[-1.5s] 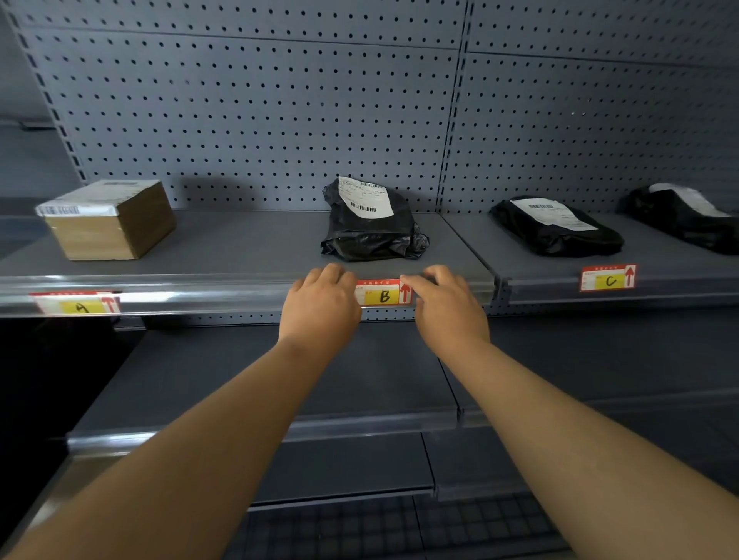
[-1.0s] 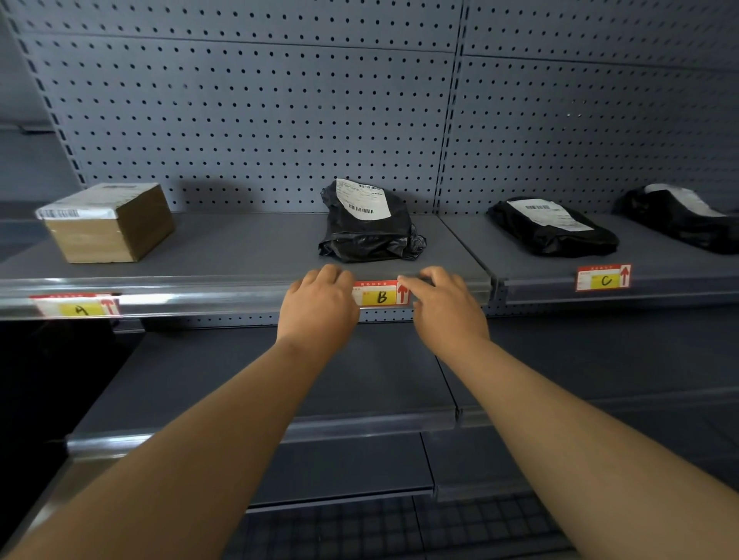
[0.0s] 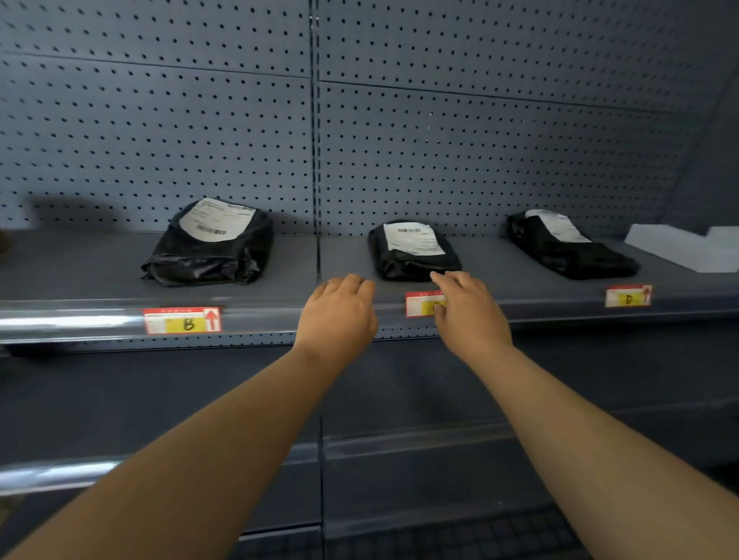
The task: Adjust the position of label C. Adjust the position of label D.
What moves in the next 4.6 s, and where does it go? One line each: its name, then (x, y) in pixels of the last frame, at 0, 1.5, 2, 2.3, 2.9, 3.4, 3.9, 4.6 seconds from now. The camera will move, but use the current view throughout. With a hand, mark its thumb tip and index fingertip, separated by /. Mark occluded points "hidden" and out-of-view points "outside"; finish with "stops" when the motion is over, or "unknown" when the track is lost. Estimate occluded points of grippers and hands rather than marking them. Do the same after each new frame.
red and yellow label C: (428, 304) (432, 311) (431, 315) (431, 315) (429, 314) (412, 316) stops
left hand: (368, 300)/(369, 276) (404, 314)/(401, 297) (402, 316)/(400, 299) (404, 314)/(401, 300) (414, 309)/(403, 296) (506, 303)/(499, 289) (597, 302)/(587, 282) (605, 305)/(602, 279)
right hand: (442, 300)/(436, 268) (482, 318)/(460, 288) (484, 319)/(459, 294) (485, 320)/(460, 294) (484, 315)/(463, 289) (581, 297)/(564, 272) (663, 297)/(643, 274) (666, 300)/(643, 280)

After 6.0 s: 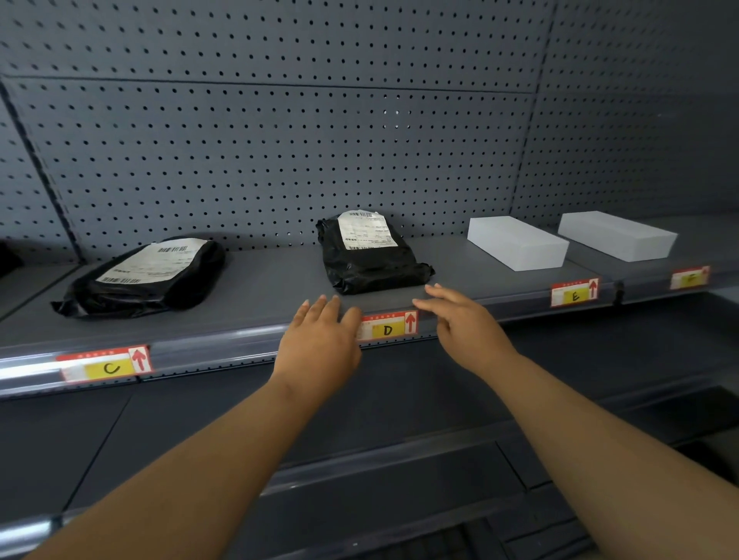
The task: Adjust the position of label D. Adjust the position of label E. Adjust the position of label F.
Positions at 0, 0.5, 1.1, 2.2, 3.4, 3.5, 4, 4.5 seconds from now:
red and yellow label D: (386, 326) (365, 329) stops
left hand: (355, 328)/(357, 297) (462, 299)/(458, 268) (543, 301)/(534, 271) (555, 301)/(547, 283) (563, 296)/(555, 275) (573, 292)/(569, 265) (641, 283)/(636, 260) (677, 286)/(672, 256)
right hand: (445, 315)/(417, 294) (541, 287)/(513, 267) (612, 285)/(586, 267) (614, 296)/(588, 275) (633, 287)/(604, 265) (649, 278)/(623, 255) (722, 265)/(699, 247) (733, 276)/(709, 258)

